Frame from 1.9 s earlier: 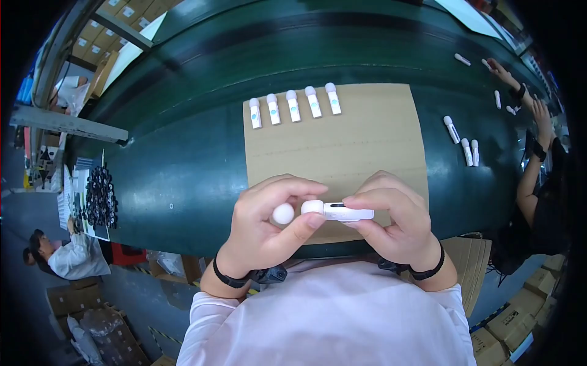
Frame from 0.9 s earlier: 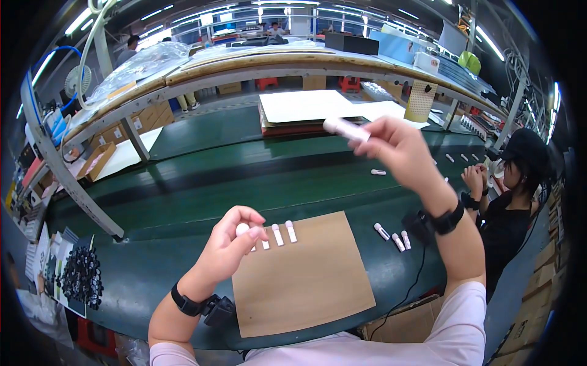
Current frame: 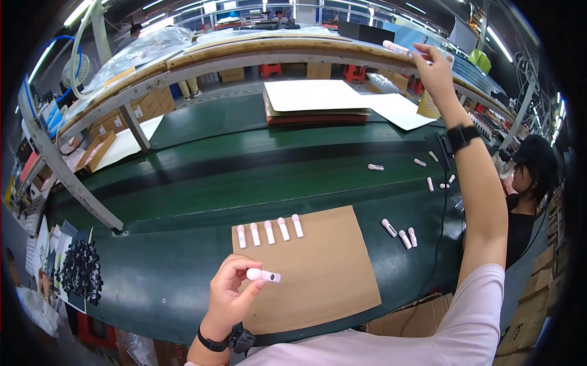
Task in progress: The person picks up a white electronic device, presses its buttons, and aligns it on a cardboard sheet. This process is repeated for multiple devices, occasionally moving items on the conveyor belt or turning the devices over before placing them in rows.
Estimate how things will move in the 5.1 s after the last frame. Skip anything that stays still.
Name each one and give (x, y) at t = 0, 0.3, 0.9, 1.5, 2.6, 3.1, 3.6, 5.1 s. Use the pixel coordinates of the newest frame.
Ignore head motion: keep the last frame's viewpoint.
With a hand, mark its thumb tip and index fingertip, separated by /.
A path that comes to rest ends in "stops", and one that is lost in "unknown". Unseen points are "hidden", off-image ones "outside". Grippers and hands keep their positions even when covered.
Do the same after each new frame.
white wand device: (397, 48) (385, 54) hidden hidden hidden hidden hidden hidden
white wand device: (263, 275) (280, 285) (296, 292) (294, 290) (310, 232) (308, 225) stops
white wand device: (376, 167) (376, 167) (376, 167) (376, 167) (376, 167) (376, 167) (317, 173) (294, 295)
left hand: (263, 282)/(259, 266) (274, 291)/(271, 276) (297, 302)/(291, 286) (292, 301)/(289, 287) (272, 311)/(286, 280) (271, 312)/(288, 281) (262, 317)/(269, 282) (303, 314)/(298, 299)
right hand: (410, 55)/(411, 50) (350, 251)/(341, 232) (305, 299)/(301, 284) (308, 299)/(308, 284) (320, 244)/(315, 238) (320, 235)/(315, 228) (327, 175)/(327, 166) (317, 309)/(315, 296)

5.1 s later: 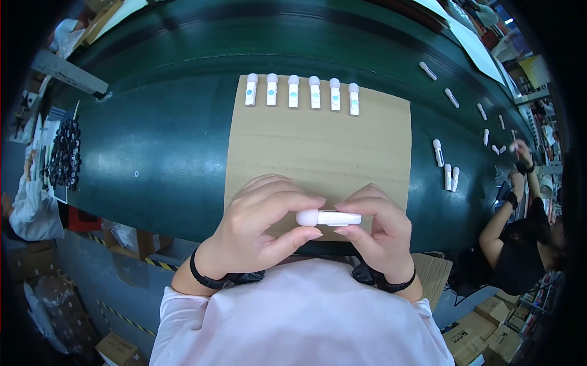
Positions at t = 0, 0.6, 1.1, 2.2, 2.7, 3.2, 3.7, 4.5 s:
white wand device: (328, 218) (328, 220) (324, 219) (351, 196) (382, 109) (370, 104) stops
white wand device: (427, 70) (427, 70) (427, 70) (427, 70) (427, 70) (427, 70) (427, 70) (336, 38)
white wand device: (451, 98) (451, 98) (451, 98) (451, 98) (451, 98) (451, 98) (451, 98) (387, 52)
left hand: (314, 231)/(316, 205) (319, 227)/(323, 209) (324, 229)/(326, 208) (314, 222)/(319, 185) (268, 206)/(294, 177) (263, 207)/(288, 183) (244, 113)/(258, 97) (323, 42)/(327, 36)
right hand: (335, 227)/(340, 207) (333, 229)/(341, 208) (332, 227)/(339, 208) (367, 217)/(372, 198) (387, 127)/(390, 119) (373, 127)/(374, 120) (402, 89)/(404, 80) (377, 72)/(381, 67)

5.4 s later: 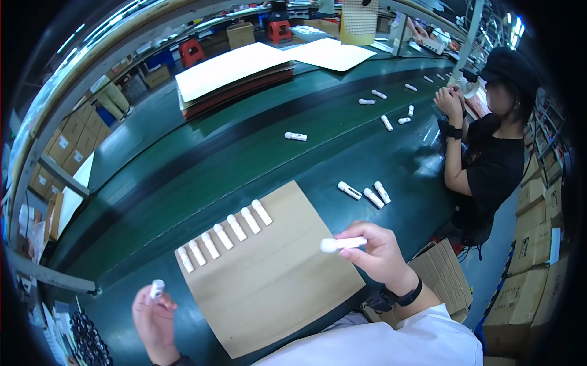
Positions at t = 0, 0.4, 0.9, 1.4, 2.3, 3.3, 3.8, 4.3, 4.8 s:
white wand device: (157, 290) (208, 328) (239, 326) (247, 328) (242, 324) (247, 307) (244, 300) (243, 296) (268, 268)
white wand device: (343, 243) (305, 293) (270, 307) (270, 316) (261, 313) (297, 239) (280, 214) (272, 204) (273, 204)
left hand: (147, 299)/(152, 284) (212, 330)/(204, 317) (253, 330)/(243, 317) (259, 332)/(251, 319) (257, 326)/(249, 313) (252, 316)/(249, 305) (248, 306)/(246, 298) (247, 305)/(247, 296) (264, 300)/(272, 293)
right hand: (338, 253)/(335, 240) (312, 294)/(305, 280) (296, 305)/(287, 293) (294, 312)/(287, 301) (293, 307)/(284, 292) (313, 234)/(306, 224) (295, 221)/(293, 218) (288, 215)/(282, 210) (282, 264)/(268, 255)

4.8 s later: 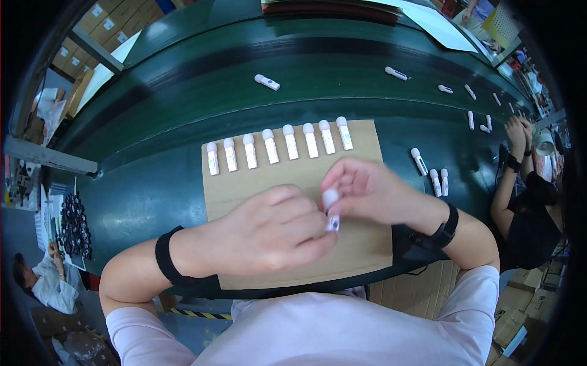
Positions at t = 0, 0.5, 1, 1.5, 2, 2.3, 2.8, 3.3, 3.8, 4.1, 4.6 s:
white wand device: (331, 210) (365, 135) stops
white wand device: (267, 82) (267, 82) (267, 82) (267, 82) (198, 91) (111, 158) (237, 274) (255, 283) (254, 284) (245, 284) (265, 282)
white wand device: (396, 73) (396, 73) (396, 73) (369, 70) (369, 70) (405, 184) (252, 299) (251, 305) (261, 302) (258, 298) (260, 296)
left hand: (300, 243)/(314, 240) (227, 191)/(231, 181) (181, 137)/(181, 132) (199, 99)/(202, 89) (203, 96)/(206, 88) (152, 136)/(152, 129) (260, 280)/(245, 254) (283, 284)/(277, 269) (284, 288)/(278, 271) (278, 283)/(271, 267) (282, 280)/(281, 264)
right hand: (334, 207)/(322, 189) (365, 122)/(363, 119) (363, 119)/(361, 113) (376, 76)/(377, 66) (385, 82)/(381, 75) (412, 189)/(414, 170) (298, 274)/(300, 258) (292, 281)/(291, 262) (293, 278)/(290, 264) (297, 278)/(297, 260) (291, 282)/(282, 271)

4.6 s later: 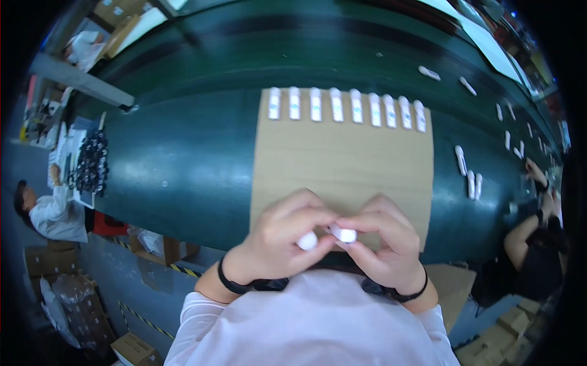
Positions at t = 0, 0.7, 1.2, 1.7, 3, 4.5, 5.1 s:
white wand device: (307, 241) (305, 228) (245, 152) (255, 159) (292, 167) (303, 155) (303, 159)
white wand device: (342, 233) (328, 227) (289, 154) (282, 154) (277, 140) stops
left hand: (332, 239)/(339, 219) (326, 231)/(326, 216) (267, 159)/(255, 142) (270, 164)/(266, 148) (279, 181)/(272, 158) (268, 145)/(264, 131) (264, 131)/(263, 115)
right hand: (343, 242)/(343, 224) (337, 229)/(332, 215) (303, 169)/(295, 158) (293, 177)/(287, 167) (303, 182)/(292, 158) (316, 163)/(309, 148) (312, 180)/(305, 169)

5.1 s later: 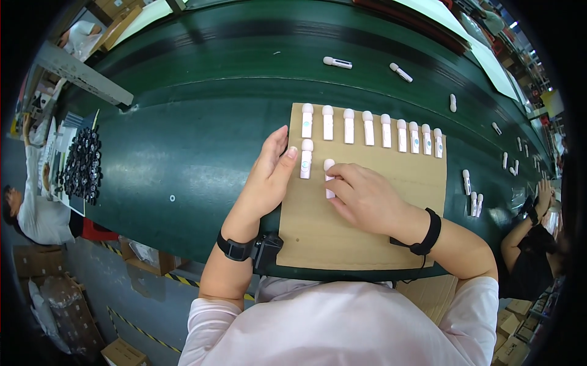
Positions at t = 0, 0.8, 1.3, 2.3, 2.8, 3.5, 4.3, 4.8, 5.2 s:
white wand device: (329, 178) (329, 158) stops
white wand device: (338, 62) (338, 62) (304, 54) (364, 243) (377, 270) (367, 230) (332, 161) (353, 185) (376, 217)
white wand device: (401, 72) (401, 72) (371, 59) (411, 245) (408, 256) (395, 227) (349, 173) (354, 160) (354, 160)
left hand: (292, 148)/(285, 127) (267, 101)/(261, 87) (291, 63)/(292, 52) (342, 245)/(340, 215) (365, 255)/(364, 235) (347, 230)/(347, 209) (293, 161)/(290, 139) (321, 190)/(323, 164) (344, 224)/(348, 199)
right hand: (335, 200)/(331, 188) (391, 104)/(390, 95) (383, 80)/(377, 75) (383, 248)/(390, 231) (380, 257)/(389, 237) (386, 233)/(395, 217) (353, 195)/(349, 186) (355, 205)/(353, 178) (373, 229)/(376, 206)

